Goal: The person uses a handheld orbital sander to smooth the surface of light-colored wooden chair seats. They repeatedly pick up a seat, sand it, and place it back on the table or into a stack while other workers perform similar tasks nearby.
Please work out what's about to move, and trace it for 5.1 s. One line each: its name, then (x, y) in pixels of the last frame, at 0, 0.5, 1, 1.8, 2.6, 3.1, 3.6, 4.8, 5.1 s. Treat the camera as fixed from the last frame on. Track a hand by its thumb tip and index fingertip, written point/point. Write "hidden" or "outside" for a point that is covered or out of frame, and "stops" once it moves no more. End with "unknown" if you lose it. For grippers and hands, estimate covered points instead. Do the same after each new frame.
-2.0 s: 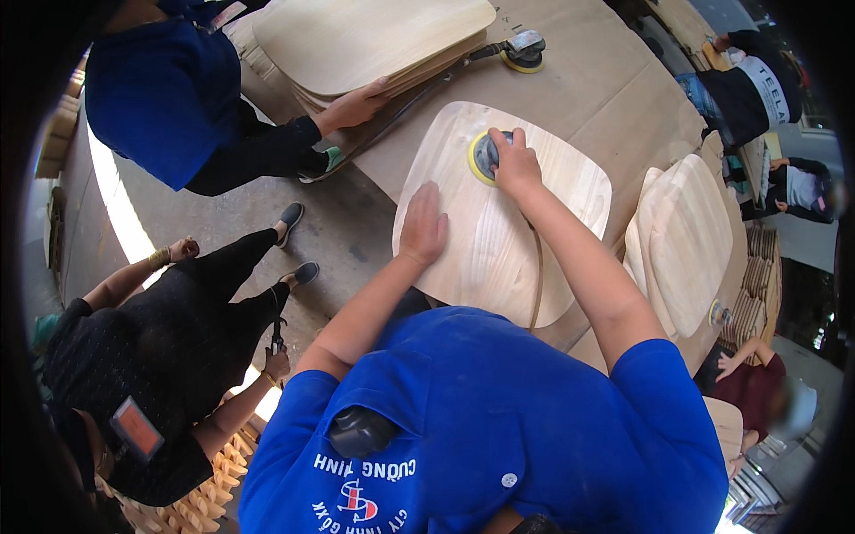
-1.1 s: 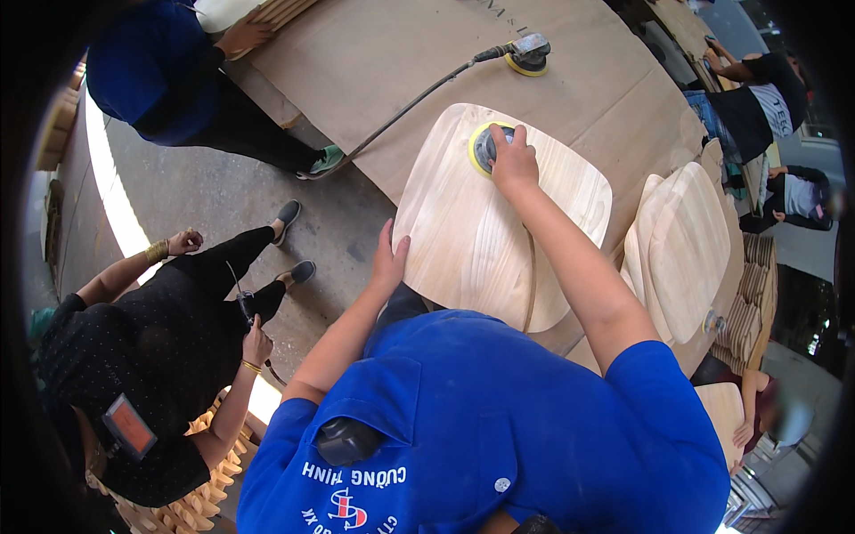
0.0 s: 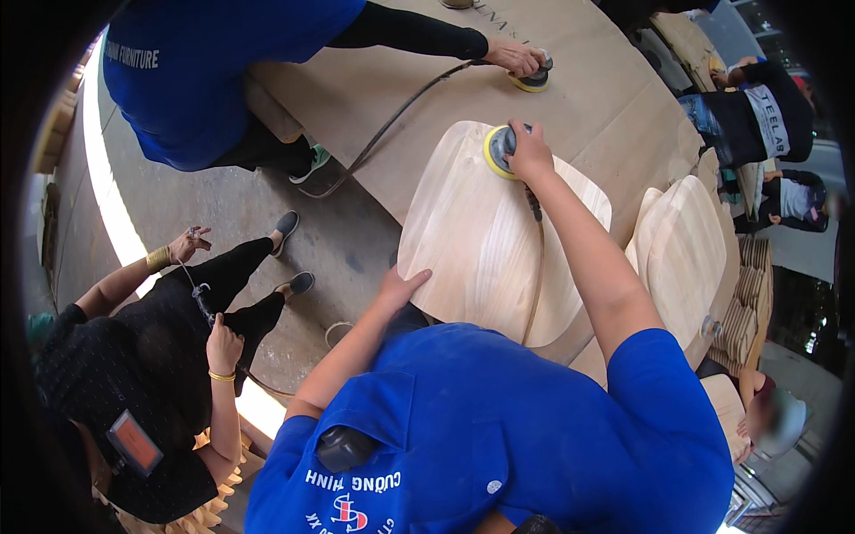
orbital sander with yellow pad: (505, 150) (509, 124) (427, 167) (429, 261) (480, 245) (518, 231) (514, 332) (582, 353) (621, 400)
light wooden chair seat: (501, 235) (509, 222) (510, 222) (510, 226) (517, 228) (511, 233) (517, 232) (507, 210) (505, 214)
left hand: (429, 271)/(420, 259) (443, 257)/(432, 251) (439, 253)/(436, 252) (366, 245)/(420, 267) (421, 263)/(422, 271) (431, 273)/(428, 270) (427, 273)/(424, 268) (421, 255)/(422, 258) (433, 258)/(429, 263)
right hand: (509, 160)/(511, 128) (513, 132)/(522, 101) (447, 179)/(436, 146) (451, 266)/(426, 245) (487, 249)/(471, 219) (517, 230)/(517, 194) (502, 331)/(481, 310) (562, 334)/(582, 297) (597, 386)/(624, 369)

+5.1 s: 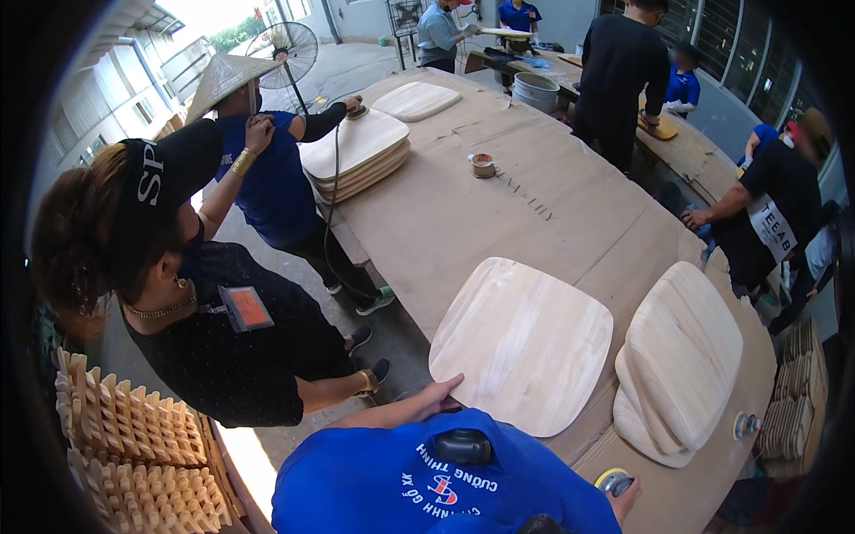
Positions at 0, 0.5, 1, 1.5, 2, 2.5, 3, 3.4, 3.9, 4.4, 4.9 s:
orbital sander with yellow pad: (615, 485) (635, 472) stops
light wooden chair seat: (521, 344) (517, 315) (490, 301) (428, 219) stops
left hand: (462, 373)/(461, 380) (443, 317)/(445, 322) (418, 300)/(423, 306) (420, 275)/(408, 272) (495, 393)/(490, 394) (489, 402)/(488, 401) (491, 413)/(480, 413) (494, 408)/(491, 408) (502, 409)/(498, 409) (611, 328)/(601, 323) (603, 330)/(596, 317)
right hand: (607, 494)/(635, 474) (623, 478)/(646, 466) (530, 353)/(521, 356) (476, 332)/(472, 326) (530, 426)/(527, 420) (524, 433)/(522, 429) (527, 439)/(523, 438) (529, 440)/(527, 438) (530, 441)/(531, 441) (682, 421)/(686, 421) (665, 420)/(673, 426)

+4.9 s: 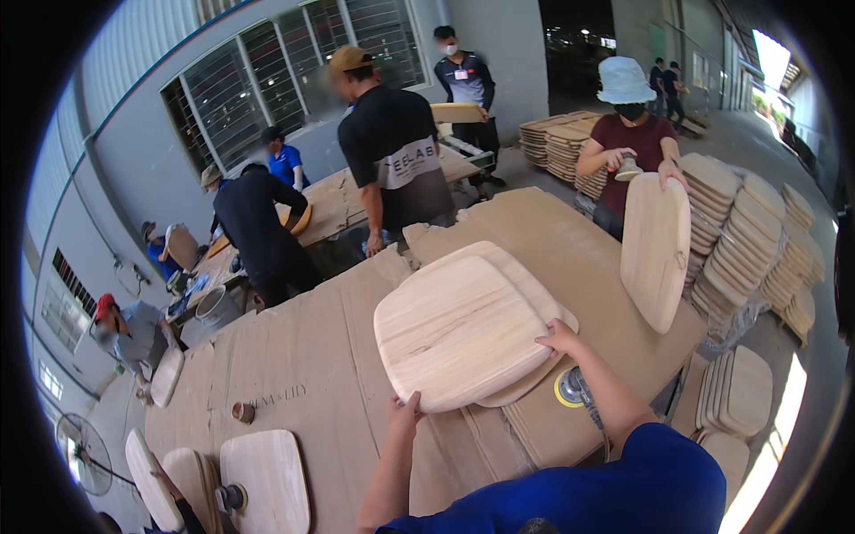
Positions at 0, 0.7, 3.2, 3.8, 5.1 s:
light wooden chair seat: (464, 332) (362, 442) (400, 474) stops
left hand: (417, 393)/(404, 393) (307, 500)/(298, 490) (420, 517)/(393, 503) (458, 466)/(453, 441) (347, 452)/(328, 443)
right hand: (536, 342)/(547, 329) (428, 421)/(441, 426) (491, 473)/(498, 473) (550, 402)/(548, 399) (587, 380)/(588, 356)

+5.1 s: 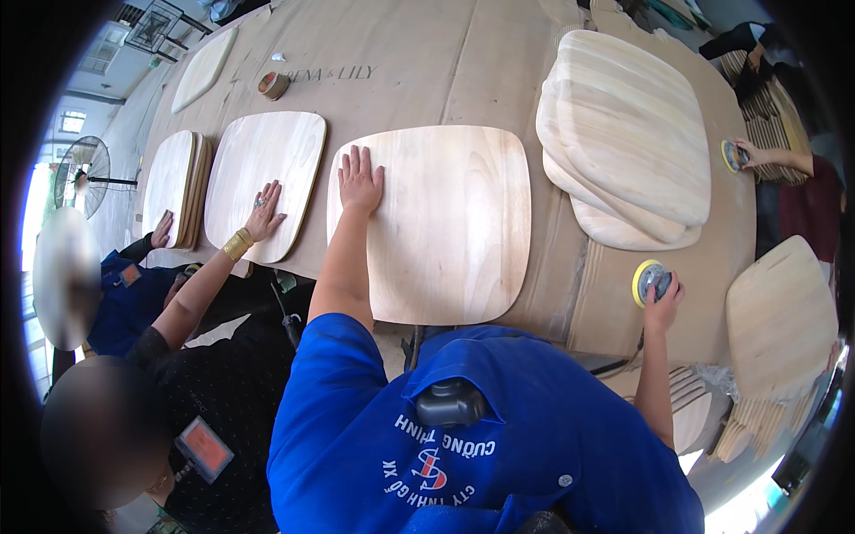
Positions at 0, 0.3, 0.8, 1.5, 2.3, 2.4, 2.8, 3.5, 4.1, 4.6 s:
light wooden chair seat: (430, 222) (430, 222) (430, 222) (430, 222) (430, 222) (430, 222) (424, 217) (396, 196) (368, 177) (266, 170)
left hand: (380, 168)/(364, 148) (366, 171)/(340, 165) (437, 191)/(403, 176) (362, 244)/(332, 238) (432, 234)/(393, 216) (440, 231)/(401, 213) (413, 285)/(388, 265) (357, 248)/(358, 239) (340, 222)/(335, 207) (276, 222)/(277, 217)
right hand: (653, 286)/(674, 271) (654, 284)/(675, 270) (656, 280)/(676, 268) (656, 279)/(678, 267) (577, 259)/(589, 236) (578, 257)/(589, 235) (533, 240)/(537, 235) (522, 181)/(512, 188) (513, 177)/(504, 181) (345, 148)/(359, 134)

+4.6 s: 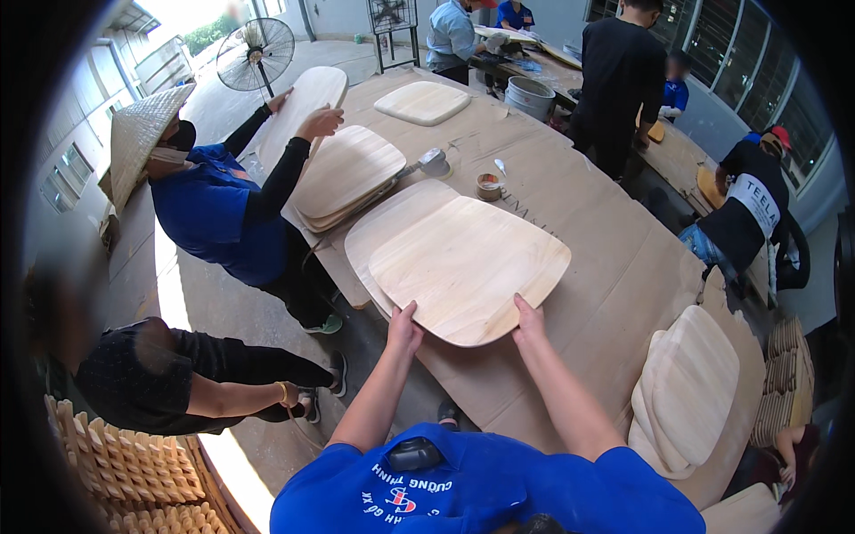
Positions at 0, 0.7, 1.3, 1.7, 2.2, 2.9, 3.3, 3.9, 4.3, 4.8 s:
light wooden chair seat: (469, 268) (451, 257) (473, 274) stops
light wooden chair seat: (696, 383) (696, 383) (686, 384) (678, 382) (625, 408) (553, 331) (559, 381) (537, 388) stops
left hand: (411, 300)/(409, 293) (451, 300)/(441, 289) (647, 368)/(640, 344) (639, 350)/(631, 327) (552, 372)/(547, 362) (514, 335)/(501, 295) (505, 389)/(493, 357) (475, 450)/(498, 443) (543, 474)/(565, 467) (545, 455)/(568, 447)
right hand: (515, 294)/(525, 289) (509, 342)/(500, 333) (692, 440)/(696, 447) (676, 436)/(685, 444) (616, 477)/(622, 472) (565, 369)/(548, 362) (648, 388)/(622, 380) (576, 447)/(569, 443) (579, 461)/(573, 457) (575, 464)/(570, 460)

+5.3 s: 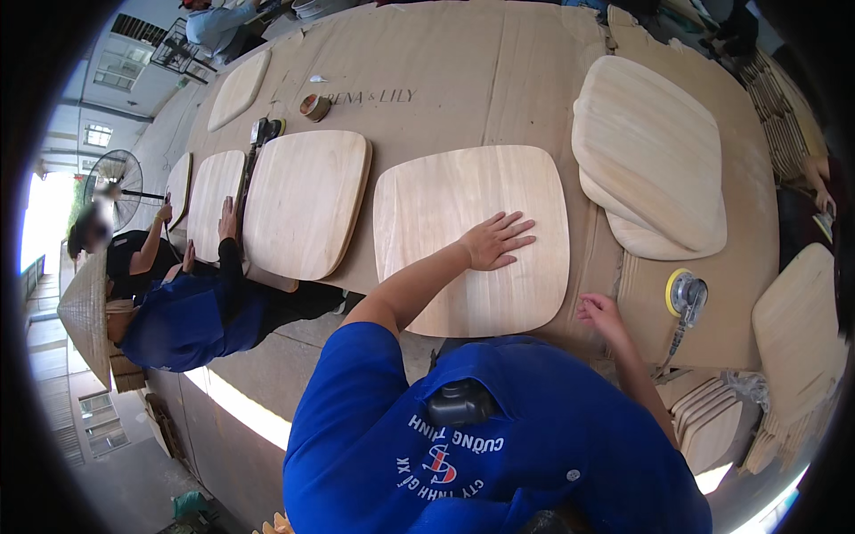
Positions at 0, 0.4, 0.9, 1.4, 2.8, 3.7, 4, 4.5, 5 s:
light wooden chair seat: (473, 239) (473, 239) (473, 239) (473, 239) (445, 191) (464, 211) (470, 234) (453, 271) (447, 327)
left hand: (516, 259)/(534, 236) (543, 214)/(557, 189) (465, 178)/(457, 154) (441, 176)/(423, 160) (334, 230)/(325, 223) (360, 217)/(352, 222) (372, 224)/(370, 230) (308, 281)/(326, 251) (326, 271)/(329, 274)
right hand: (584, 300)/(579, 297) (575, 298)/(570, 294) (586, 301)/(581, 298) (593, 290)/(588, 287) (597, 197)/(614, 174) (587, 214)/(598, 196) (566, 232)/(580, 213) (603, 280)/(600, 261) (600, 319)/(596, 302)

